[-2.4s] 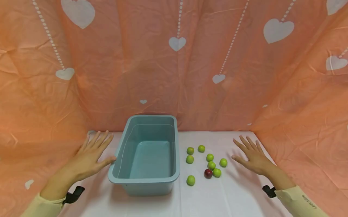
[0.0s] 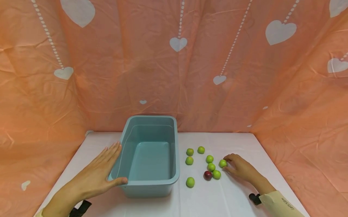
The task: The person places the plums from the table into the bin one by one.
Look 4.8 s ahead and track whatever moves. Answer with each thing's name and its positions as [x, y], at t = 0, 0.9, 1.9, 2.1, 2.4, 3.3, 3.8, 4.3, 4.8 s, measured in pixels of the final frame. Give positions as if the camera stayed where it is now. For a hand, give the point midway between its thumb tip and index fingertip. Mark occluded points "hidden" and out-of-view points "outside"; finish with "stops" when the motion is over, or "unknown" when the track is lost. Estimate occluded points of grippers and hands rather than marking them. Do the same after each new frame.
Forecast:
green plum: [223, 163] [216, 153] [199, 140] [196, 137] [189, 133] [171, 131] [161, 134] [153, 138] [150, 139]
right hand: [221, 165] [215, 155] [198, 143] [194, 140] [188, 136] [169, 132] [160, 136] [152, 139] [148, 141]

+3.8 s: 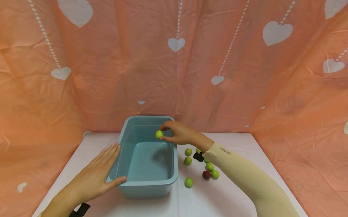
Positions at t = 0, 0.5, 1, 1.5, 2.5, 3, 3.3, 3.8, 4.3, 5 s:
green plum: [159, 134] [152, 138] [148, 139] [143, 145] [142, 154] [157, 174] [157, 174] [157, 174] hidden hidden
right hand: [158, 136] [151, 140] [146, 141] [141, 148] [140, 153] [142, 148] [148, 143] [163, 131] [179, 132] [193, 142]

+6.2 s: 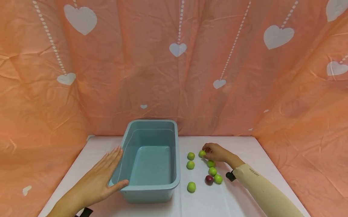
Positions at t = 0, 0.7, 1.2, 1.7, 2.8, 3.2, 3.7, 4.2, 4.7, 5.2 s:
green plum: [202, 154] [202, 153] [199, 149] [195, 145] [182, 136] [182, 132] [175, 129] [165, 133] [157, 137] [152, 141]
right hand: [201, 155] [201, 154] [198, 150] [193, 147] [180, 138] [180, 134] [173, 131] [163, 135] [156, 138] [150, 142]

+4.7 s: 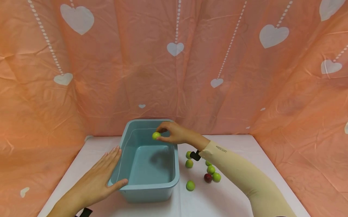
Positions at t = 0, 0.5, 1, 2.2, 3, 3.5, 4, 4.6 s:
green plum: [156, 136] [151, 140] [146, 144] [143, 156] [166, 172] stops
right hand: [155, 137] [149, 141] [144, 146] [142, 159] [140, 156] [146, 147] [155, 138] [168, 133]

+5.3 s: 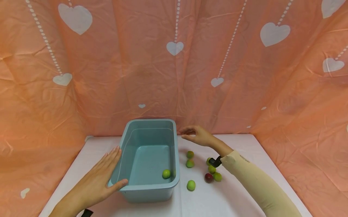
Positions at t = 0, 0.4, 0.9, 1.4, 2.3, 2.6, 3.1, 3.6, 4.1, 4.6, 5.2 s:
green plum: [190, 154] [190, 154] [190, 154] [190, 154] [190, 155] [190, 155] [190, 154] [189, 151] [188, 147] [186, 141] [183, 133]
right hand: [178, 136] [182, 141] [185, 147] [188, 150] [189, 155] [188, 155] [189, 155] [187, 152] [185, 148] [184, 143] [180, 136]

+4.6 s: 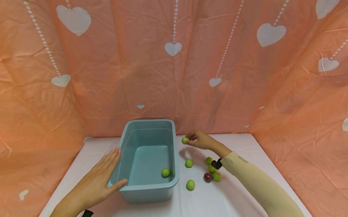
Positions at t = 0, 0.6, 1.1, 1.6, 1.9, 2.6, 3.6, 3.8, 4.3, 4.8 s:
green plum: [185, 140] [182, 133] [178, 127] [173, 126] [168, 127] [156, 135] [146, 143] [144, 145] [141, 151] [142, 154]
right hand: [183, 143] [179, 136] [177, 128] [171, 128] [166, 129] [154, 136] [144, 145] [142, 147] [139, 153] [140, 156]

